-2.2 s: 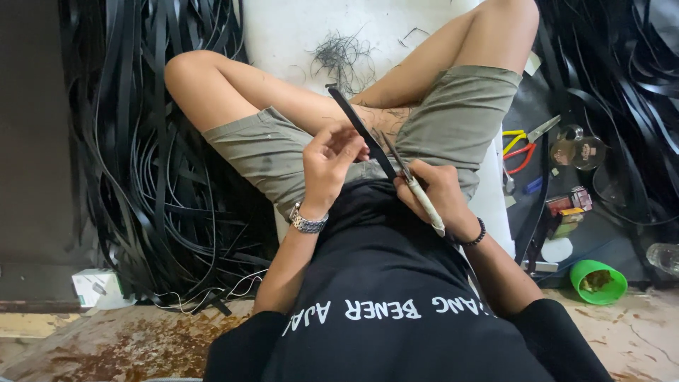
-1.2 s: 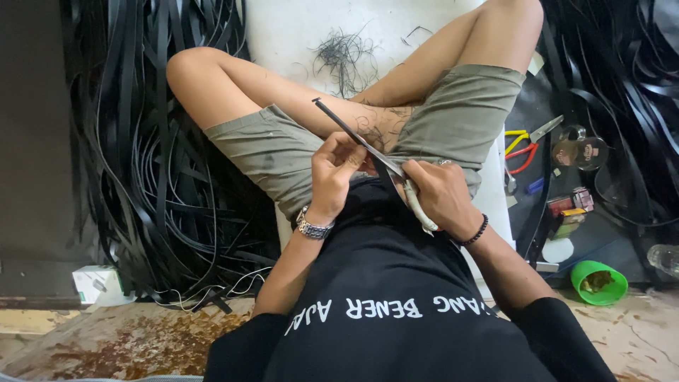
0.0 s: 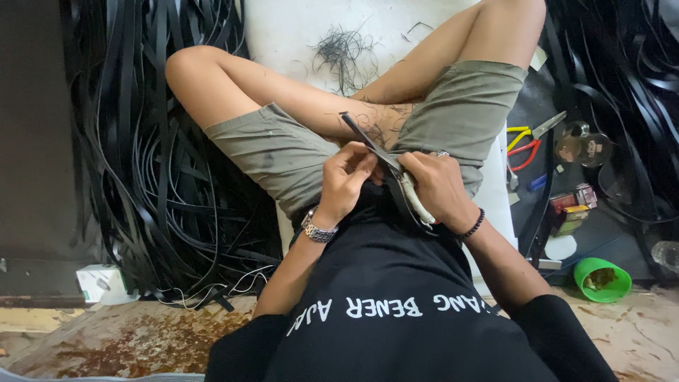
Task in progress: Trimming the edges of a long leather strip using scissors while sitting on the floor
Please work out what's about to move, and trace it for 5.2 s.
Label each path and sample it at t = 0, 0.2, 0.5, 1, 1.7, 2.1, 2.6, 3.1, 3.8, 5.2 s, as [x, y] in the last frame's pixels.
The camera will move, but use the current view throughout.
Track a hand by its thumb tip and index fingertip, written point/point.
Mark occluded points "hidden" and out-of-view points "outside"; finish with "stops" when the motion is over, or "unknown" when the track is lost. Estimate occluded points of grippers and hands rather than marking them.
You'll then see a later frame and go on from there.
long black leather strip: [388, 177] [390, 181] [390, 183] [391, 194] [396, 196] [396, 197] [381, 188] [381, 188] [382, 191] [378, 174]
scissors with white-wrapped red handles: [403, 177] [404, 177] [411, 172] [409, 175] [400, 179] [405, 179] [428, 181] [411, 190] [413, 192] [443, 147]
left hand: [373, 157]/[376, 159] [376, 159]/[378, 161] [378, 157]/[378, 165] [365, 142]/[370, 136] [355, 144]/[358, 148] [365, 150]/[365, 152] [345, 142]/[352, 138] [365, 156]/[369, 153] [366, 152]/[374, 156] [317, 125]/[312, 124]
right hand: [407, 167]/[403, 171] [409, 167]/[408, 174] [397, 169]/[403, 168] [388, 171]/[397, 174] [405, 166]/[402, 173] [397, 171]/[406, 174] [399, 180]/[411, 174] [395, 190]/[403, 190] [397, 189]/[408, 189] [445, 154]/[451, 134]

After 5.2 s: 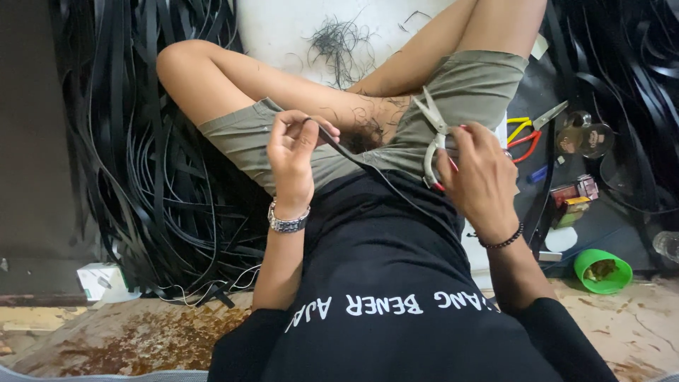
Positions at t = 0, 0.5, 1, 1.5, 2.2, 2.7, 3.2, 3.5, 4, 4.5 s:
long black leather strip: [376, 171] [350, 150] [376, 151] [319, 76] [322, 88] [316, 92] [322, 95] [325, 97] [332, 98] [331, 98]
scissors with white-wrapped red handles: [442, 141] [449, 141] [449, 141] [449, 141] [444, 148] [399, 195] [382, 194] [383, 195] [384, 194] [388, 194]
left hand: [312, 122]/[307, 121] [247, 94]/[232, 102] [256, 192]/[276, 184] [302, 183]/[307, 174] [344, 157]/[332, 131] [347, 163]/[323, 127] [355, 165]/[331, 133] [356, 167]/[331, 134] [364, 174]/[340, 140] [367, 175]/[342, 140]
right hand: [444, 148]/[451, 128] [417, 173]/[432, 200] [497, 110]/[481, 101] outside [446, 175]/[458, 133] [380, 206]/[393, 169] [369, 201]/[380, 182] [370, 199]/[381, 183] [370, 197]/[382, 182] [376, 196]/[387, 187]

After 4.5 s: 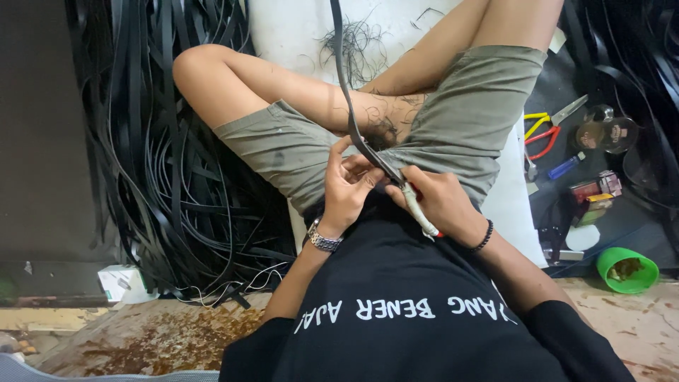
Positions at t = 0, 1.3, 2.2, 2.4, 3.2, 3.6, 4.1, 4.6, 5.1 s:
long black leather strip: [346, 93] [319, 107] [317, 106] [315, 107] [330, 117] [332, 118] [354, 115] [339, 126] [341, 129]
left hand: [383, 171]/[358, 136] [346, 153]/[329, 121] [352, 161]/[333, 132] [351, 163]/[332, 133] [365, 173]/[345, 140] [369, 174]/[349, 141] [374, 168]/[371, 155] [358, 157]/[363, 157] [365, 156]/[365, 164]

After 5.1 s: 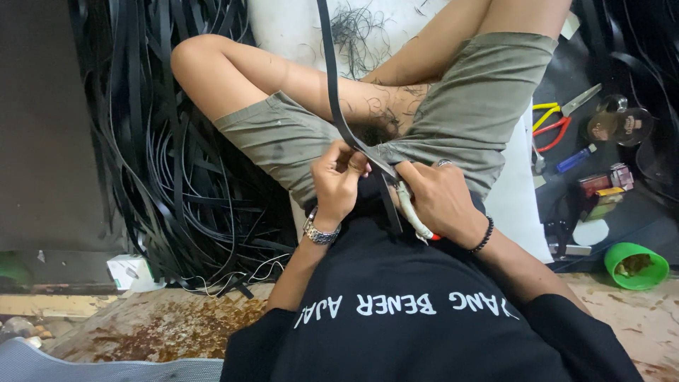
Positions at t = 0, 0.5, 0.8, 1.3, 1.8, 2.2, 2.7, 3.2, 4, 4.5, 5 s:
long black leather strip: [339, 122] [347, 124] [346, 124] [362, 118] [333, 120] [334, 122] [337, 124] [346, 127] [346, 128] [361, 122] [335, 115]
scissors with white-wrapped red handles: [400, 187] [404, 184] [405, 184] [419, 175] [432, 179] [415, 183] [413, 178] [410, 175] [408, 173] [419, 155] [440, 153]
left hand: [364, 150]/[365, 158] [372, 151]/[370, 160] [371, 151]/[371, 161] [380, 155]/[383, 155] [356, 142]/[339, 115] [361, 149]/[341, 122] [364, 150]/[345, 123] [373, 155]/[357, 129] [379, 161]/[358, 130] [383, 150]/[362, 120] [334, 116]/[312, 90]
right hand: [396, 189]/[401, 182] [399, 184]/[406, 179] [405, 182]/[414, 182] [403, 179]/[411, 177] [424, 179]/[428, 166] [409, 183]/[417, 178] [410, 168]/[414, 173] [410, 162]/[415, 169] [405, 171]/[413, 169] [398, 155]/[407, 150] [420, 156]/[424, 146]

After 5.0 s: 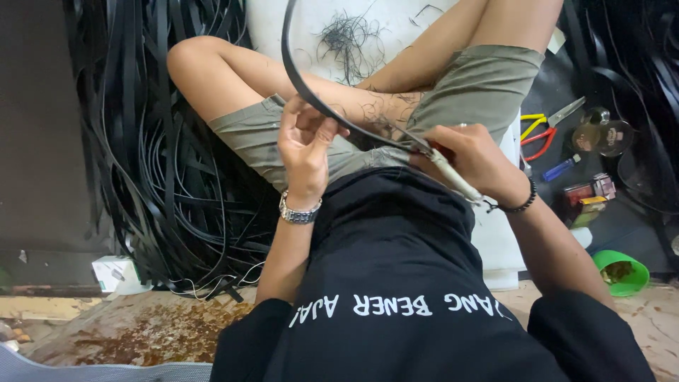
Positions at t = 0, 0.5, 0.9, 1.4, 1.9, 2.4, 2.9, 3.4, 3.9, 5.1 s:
long black leather strip: [334, 117] [337, 129] [338, 130] [341, 132] [346, 132] [335, 130] [344, 132] [350, 132] [336, 132] [345, 134]
scissors with white-wrapped red handles: [435, 157] [417, 189] [406, 187] [403, 187] [407, 191] [410, 185] [402, 183] [416, 170] [426, 169] [407, 178]
left hand: [333, 118]/[312, 92] [361, 153]/[342, 138] [371, 162]/[351, 142] [375, 169]/[356, 148] [350, 144]/[342, 122] [355, 150]/[339, 131] [371, 164]/[350, 134] [377, 168]/[357, 140] [339, 140]/[323, 117] [372, 165]/[359, 149]
right hand: [415, 159]/[420, 149] [404, 192]/[412, 177] [398, 184]/[405, 178] [401, 186]/[409, 184] [392, 191]/[401, 189] [400, 189]/[408, 175] [393, 181]/[404, 177] [396, 169]/[409, 176] [407, 168]/[413, 173] [397, 178]/[406, 174]

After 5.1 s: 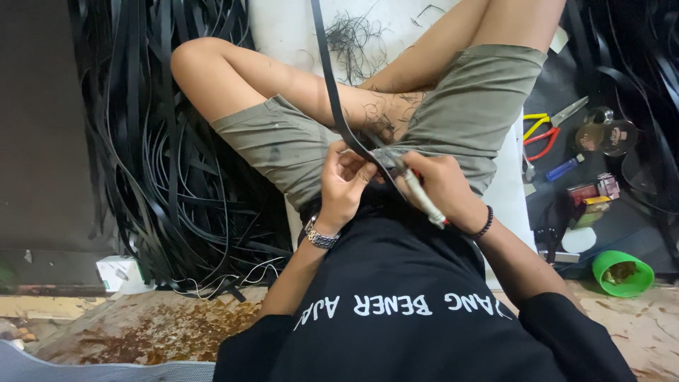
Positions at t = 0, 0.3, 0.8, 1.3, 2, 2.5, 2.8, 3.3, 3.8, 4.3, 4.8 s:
long black leather strip: [346, 134] [363, 132] [342, 129] [346, 132] [347, 132] [341, 131] [340, 133] [344, 134] [346, 134] [340, 130] [345, 132]
left hand: [374, 165]/[360, 148] [378, 161]/[374, 145] [362, 147]/[349, 134] [373, 160]/[353, 131] [352, 146]/[340, 119] [364, 154]/[344, 127] [367, 158]/[347, 131] [376, 168]/[357, 141] [349, 141]/[339, 116] [362, 153]/[340, 126] [373, 161]/[353, 134]
right hand: [398, 178]/[407, 174] [399, 178]/[408, 181] [404, 186]/[407, 167] [403, 180]/[409, 177] [395, 188]/[398, 185] [395, 184]/[404, 178] [403, 180]/[410, 182] [398, 183]/[408, 181] [396, 188]/[402, 186] [397, 184]/[403, 172] [401, 173]/[406, 176]

